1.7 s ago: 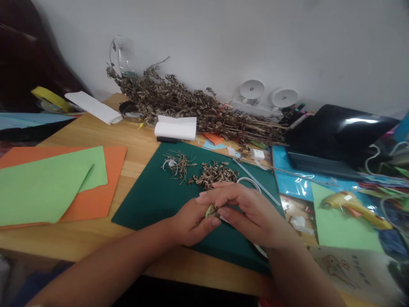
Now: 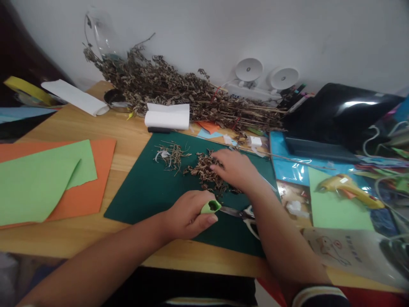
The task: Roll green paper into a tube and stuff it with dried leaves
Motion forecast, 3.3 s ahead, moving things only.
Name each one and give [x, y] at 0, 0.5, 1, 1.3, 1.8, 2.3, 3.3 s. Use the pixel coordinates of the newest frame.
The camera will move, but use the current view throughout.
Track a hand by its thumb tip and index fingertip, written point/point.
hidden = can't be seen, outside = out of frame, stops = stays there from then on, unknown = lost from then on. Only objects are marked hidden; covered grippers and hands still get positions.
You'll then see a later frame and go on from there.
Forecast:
small clump of dried leaves: hidden [221, 167] [214, 194] [202, 205] [205, 209] [202, 207] [197, 205]
left hand: [216, 219]/[211, 218] [216, 220]/[211, 218] [214, 219]/[211, 218] [215, 218]/[217, 219] [213, 224]/[219, 214] stops
right hand: [216, 165]/[213, 159] [222, 162]/[219, 160] [222, 188]/[229, 185] [215, 205]/[218, 205] [214, 223]/[216, 214] [218, 203]/[212, 208] [213, 221]/[209, 213]

